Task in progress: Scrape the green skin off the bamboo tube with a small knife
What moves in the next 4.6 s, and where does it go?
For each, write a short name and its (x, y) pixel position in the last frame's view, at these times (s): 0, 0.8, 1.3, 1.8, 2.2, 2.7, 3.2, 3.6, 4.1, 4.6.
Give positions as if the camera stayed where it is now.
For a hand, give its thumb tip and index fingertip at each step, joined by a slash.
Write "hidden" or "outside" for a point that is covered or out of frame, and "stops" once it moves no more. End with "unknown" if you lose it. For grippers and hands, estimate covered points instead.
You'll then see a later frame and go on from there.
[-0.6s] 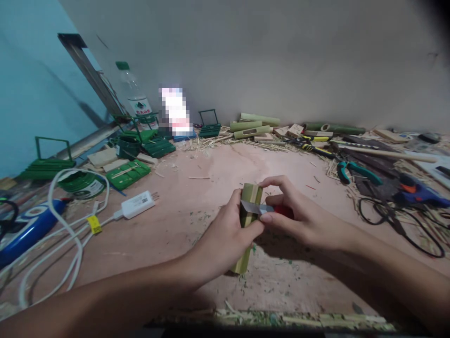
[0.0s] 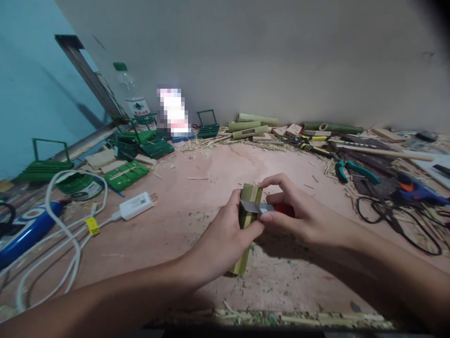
small knife with red handle: (269, 208) (266, 209) (267, 208) (268, 205) (269, 201) (270, 202) (270, 202) stops
right hand: (262, 215)/(258, 193) (262, 214)/(255, 191) (262, 214)/(257, 194) (263, 211)/(259, 195) (263, 208)/(261, 196) (266, 207)/(264, 197) (267, 205)/(266, 200) (264, 206)/(263, 198) (263, 206)/(262, 196) (263, 204)/(264, 201)

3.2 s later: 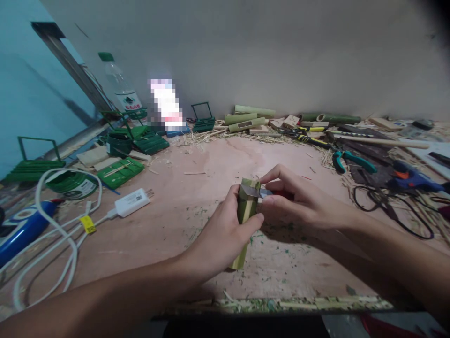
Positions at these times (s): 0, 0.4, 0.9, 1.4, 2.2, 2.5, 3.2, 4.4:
green bamboo tube: (243, 224) (244, 224) (244, 223) (243, 224) (244, 226) (244, 228) (242, 223) (238, 217)
small knife with red handle: (268, 193) (268, 192) (267, 192) (266, 191) (269, 190) (268, 187) (273, 184) (281, 162)
right hand: (264, 197)/(263, 192) (261, 198)/(260, 190) (261, 198)/(259, 189) (260, 196)/(261, 193) (263, 194)/(266, 196) (264, 189)/(267, 194) (264, 188)/(266, 198) (275, 161)/(280, 176)

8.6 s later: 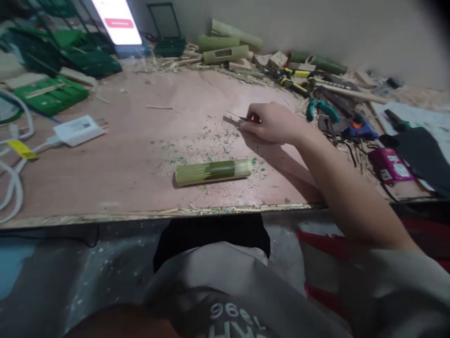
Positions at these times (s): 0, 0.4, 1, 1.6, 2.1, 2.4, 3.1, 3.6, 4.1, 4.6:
green bamboo tube: (213, 171) (213, 171) (216, 149) (208, 126) (203, 136) (204, 134) (204, 136) (209, 137) (204, 137) (204, 137)
small knife with red handle: (245, 119) (254, 100) (280, 75) (252, 92) (233, 117) (234, 114) (264, 84) (246, 106) (246, 83) (234, 116)
right hand: (243, 125)/(248, 124) (256, 108)/(261, 119) (285, 76)/(278, 109) (247, 98)/(248, 113) (231, 118)/(236, 132) (231, 116)/(240, 136) (261, 79)/(262, 110) (241, 111)/(249, 125) (241, 89)/(252, 109) (230, 117)/(236, 131)

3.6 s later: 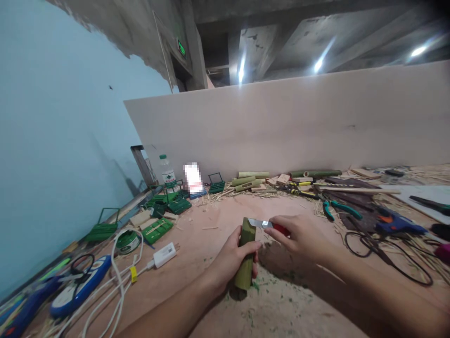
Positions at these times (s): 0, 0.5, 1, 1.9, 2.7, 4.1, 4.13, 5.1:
green bamboo tube: (246, 253) (242, 253) (243, 254) (245, 252) (245, 254) (239, 245) (239, 245) (243, 252)
small knife with red handle: (269, 224) (265, 214) (262, 234) (271, 212) (263, 240) (269, 219) (268, 219) (263, 233)
left hand: (261, 243)/(254, 236) (261, 244)/(250, 233) (260, 244)/(254, 236) (266, 245)/(254, 232) (261, 250)/(256, 238) (257, 236)/(246, 229) (257, 237)/(245, 230) (257, 243)/(252, 234)
right hand: (266, 229)/(275, 237) (262, 219)/(273, 228) (259, 237)/(266, 245) (268, 216)/(279, 230) (259, 244)/(267, 252) (264, 224)/(273, 233) (264, 224)/(273, 233) (258, 239)/(267, 248)

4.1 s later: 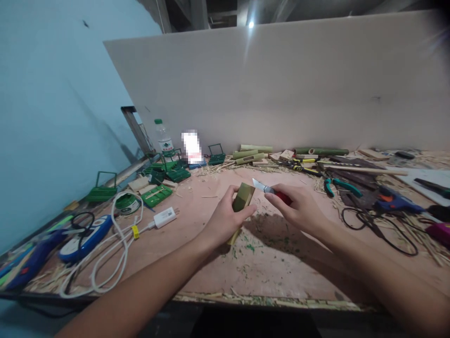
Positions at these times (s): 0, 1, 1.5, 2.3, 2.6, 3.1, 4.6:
green bamboo tube: (238, 212) (241, 219) (245, 222) (243, 210) (242, 210) (249, 216) (245, 223)
small knife with red handle: (270, 190) (263, 203) (279, 181) (264, 204) (263, 204) (283, 178) (276, 181)
left hand: (258, 206)/(246, 199) (257, 211)/(252, 203) (264, 222)/(253, 202) (258, 216)/(247, 204) (255, 213)/(245, 203) (263, 217)/(251, 206) (269, 217)/(258, 213)
right hand: (265, 195)/(273, 204) (258, 208)/(265, 216) (274, 182)/(286, 196) (260, 209)/(265, 217) (258, 207)/(265, 216) (276, 180)/(281, 193) (272, 182)/(284, 197)

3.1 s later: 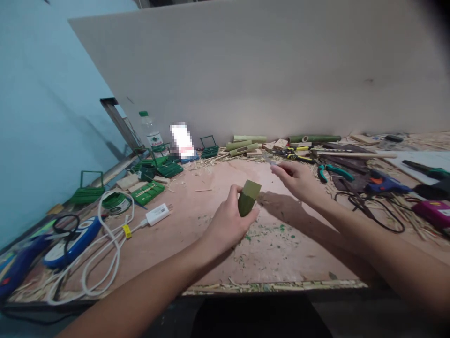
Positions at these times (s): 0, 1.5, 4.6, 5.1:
left hand: (258, 207)/(246, 197) (263, 207)/(253, 203) unknown
right hand: (270, 169)/(275, 182) (266, 171)/(279, 186) (268, 169)/(280, 181) (265, 174)/(287, 187)

